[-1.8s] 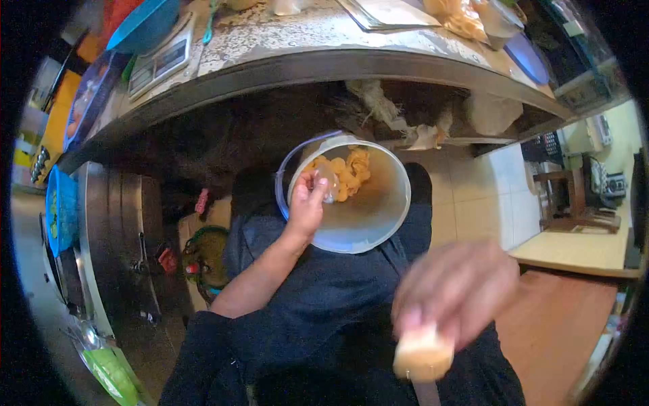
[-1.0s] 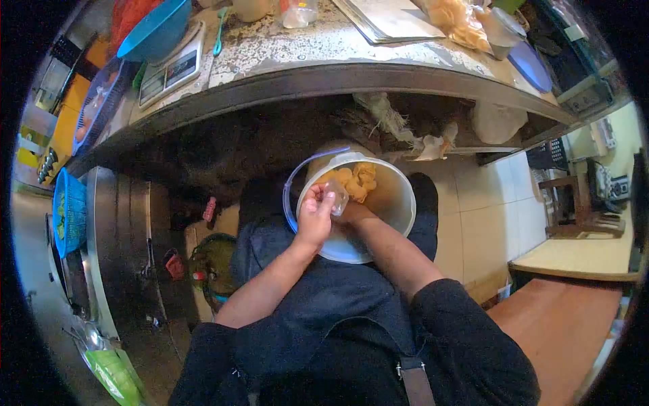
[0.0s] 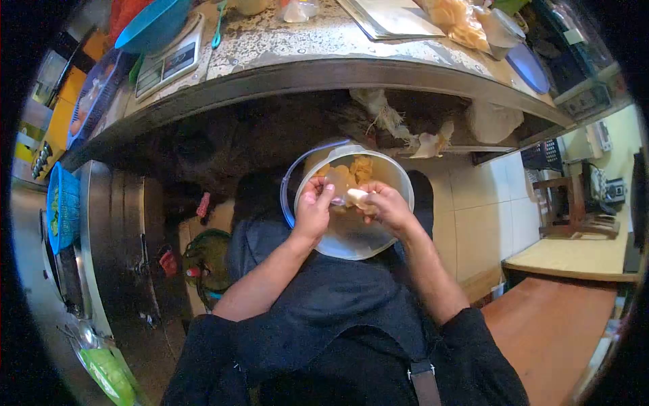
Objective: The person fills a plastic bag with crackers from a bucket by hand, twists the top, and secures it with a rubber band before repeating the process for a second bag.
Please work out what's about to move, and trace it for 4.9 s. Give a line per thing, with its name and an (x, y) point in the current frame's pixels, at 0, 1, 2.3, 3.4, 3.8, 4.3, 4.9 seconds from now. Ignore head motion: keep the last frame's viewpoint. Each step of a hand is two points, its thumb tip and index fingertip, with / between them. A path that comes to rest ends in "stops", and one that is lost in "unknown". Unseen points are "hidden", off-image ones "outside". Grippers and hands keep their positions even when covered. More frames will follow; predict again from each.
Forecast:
clear plastic bag: (339, 189) (342, 192) (348, 222) (333, 238) (337, 227) (346, 206) (343, 204)
first handful of orange crackers: (359, 199) (355, 182) (347, 222) (334, 237) (338, 226) (346, 211) hidden
second handful of orange crackers: hidden hidden hidden hidden hidden (379, 199) (366, 193)
left hand: (331, 184)/(329, 180) (333, 187)/(334, 179) (351, 228)/(344, 216) (320, 236)/(321, 238) (322, 225)/(327, 228) (335, 209)/(339, 207) (333, 208)/(337, 203)
right hand: (360, 198)/(358, 195) (347, 188)/(354, 170) (361, 225)/(362, 217) (332, 216)/(335, 199) (334, 224)/(334, 213) (378, 201)/(378, 182) (369, 197)/(371, 180)

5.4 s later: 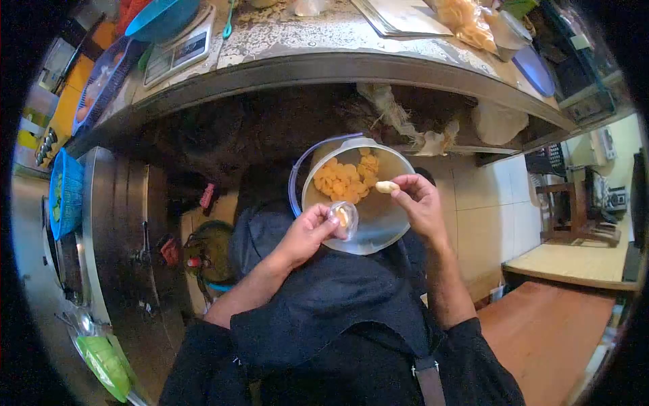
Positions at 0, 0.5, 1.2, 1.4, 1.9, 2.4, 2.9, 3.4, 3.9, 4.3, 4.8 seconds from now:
clear plastic bag: (343, 219) (341, 218) (333, 223) (337, 223) (339, 221) (338, 221) (342, 225) (344, 230) (343, 228) (345, 227) (352, 202)
second handful of orange crackers: (385, 187) (357, 212) hidden hidden hidden hidden hidden hidden hidden hidden hidden
third handful of orange crackers: hidden hidden hidden hidden hidden hidden hidden hidden hidden (366, 214) (371, 197)
left hand: (336, 218)/(336, 219) (333, 217)/(334, 217) (330, 223)/(325, 223) (334, 225)/(329, 223) (336, 224)/(331, 223) (335, 223)/(330, 222) (341, 228)/(339, 228) (339, 231)/(337, 230) (339, 231)/(337, 230) (339, 229)/(337, 227) (341, 195)/(344, 196)
right hand: (392, 191)/(394, 184) (370, 221)/(371, 215) (359, 169)/(360, 166) (357, 173)/(359, 171) (353, 170)/(354, 167) (348, 169)/(347, 165) (380, 205)/(379, 195) (361, 176)/(359, 162) (337, 204)/(339, 189) (345, 203)/(348, 198) (370, 190)/(366, 187)

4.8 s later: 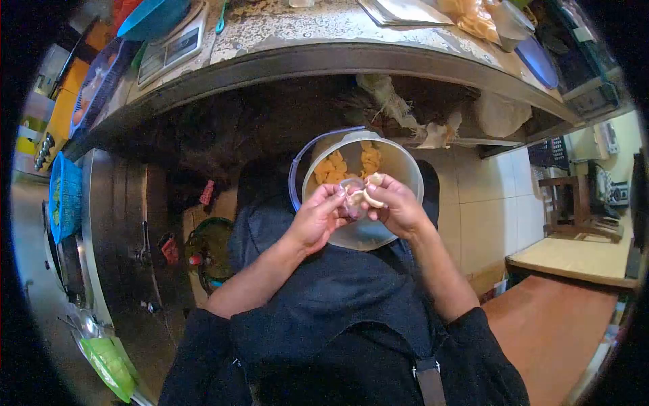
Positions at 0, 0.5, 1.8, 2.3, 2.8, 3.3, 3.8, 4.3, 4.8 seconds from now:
clear plastic bag: (352, 197) (355, 198) (394, 145) (369, 155) (342, 244) (352, 233) (349, 242) (332, 233) (330, 234)
left hand: (341, 190)/(343, 191) (345, 197)/(345, 194) (340, 114)/(373, 117) (377, 120)/(390, 116) (361, 213)/(365, 206) (351, 240)/(361, 225) (356, 257)/(360, 244) (348, 234)/(354, 224) (338, 250)/(348, 214)
right hand: (371, 184)/(366, 182) (374, 184)/(374, 176) (395, 91)/(402, 84) (384, 59)/(383, 61) (370, 195)/(380, 176) (381, 189)/(388, 180) (375, 225)/(366, 219) (405, 201)/(412, 171) (369, 224)/(358, 192)

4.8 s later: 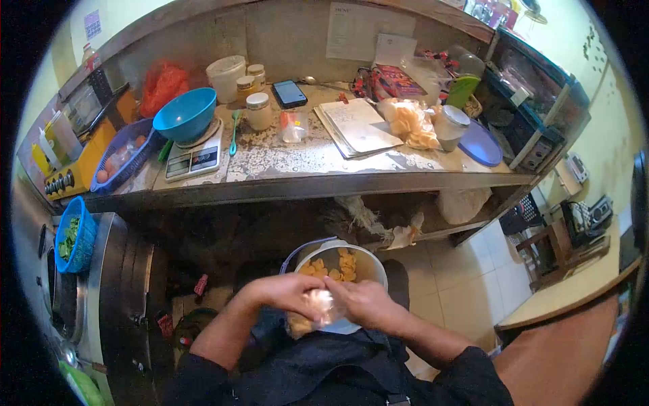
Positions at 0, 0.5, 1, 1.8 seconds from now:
clear plastic bag: (312, 313) (321, 248) (316, 249) (321, 238)
left hand: (319, 322)/(325, 299) (313, 289)/(317, 260) (321, 269)/(322, 256) (315, 263)/(322, 245)
right hand: (342, 305)/(331, 282) (350, 265)/(348, 256) (341, 275)/(341, 264) (326, 270)/(321, 264)

